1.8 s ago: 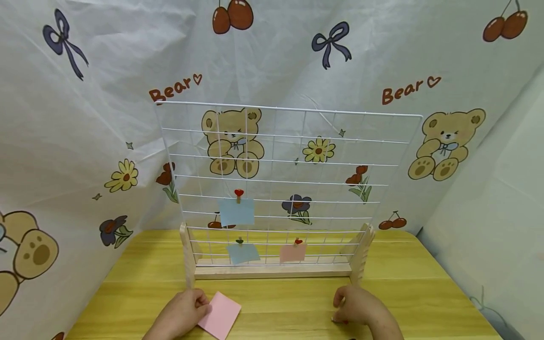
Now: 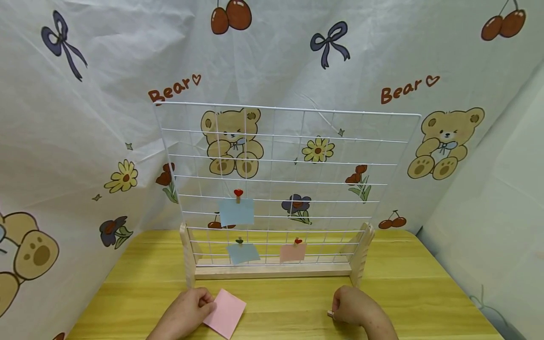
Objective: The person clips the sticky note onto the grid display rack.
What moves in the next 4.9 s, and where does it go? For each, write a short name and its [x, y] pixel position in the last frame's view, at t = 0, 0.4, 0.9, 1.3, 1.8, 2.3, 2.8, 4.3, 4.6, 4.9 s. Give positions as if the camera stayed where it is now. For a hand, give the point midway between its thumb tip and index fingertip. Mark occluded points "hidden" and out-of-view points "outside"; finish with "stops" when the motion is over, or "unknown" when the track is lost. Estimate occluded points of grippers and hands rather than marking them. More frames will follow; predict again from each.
pink sticky note: [225, 314] [226, 312] [227, 311] [228, 308] [229, 305] [235, 298] [252, 277] [283, 232] stops
wooden clip with red heart: [331, 314] [330, 313] [329, 309] [327, 306] [327, 308] [328, 304] [327, 299] [326, 290] stops
left hand: [216, 308] [216, 307] [217, 307] [219, 304] [221, 301] [227, 295] [245, 276] [275, 237] stops
right hand: [336, 318] [336, 315] [334, 311] [331, 309] [332, 311] [332, 307] [330, 303] [327, 293] stops

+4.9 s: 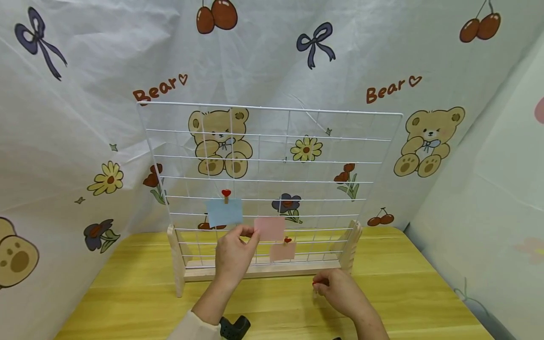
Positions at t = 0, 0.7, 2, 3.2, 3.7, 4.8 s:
wooden clip with red heart: [315, 286] [311, 284] [292, 269] [277, 218] [272, 216] [269, 213]
right hand: [317, 289] [312, 287] [296, 272] [282, 220] [275, 215] [271, 213]

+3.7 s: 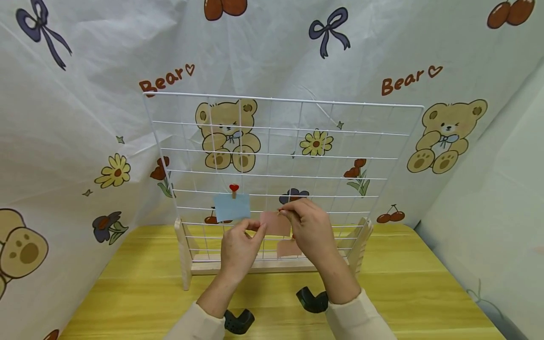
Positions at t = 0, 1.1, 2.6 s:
left hand: [268, 227] [269, 228] [260, 244]
right hand: [284, 212] [280, 210] [280, 233]

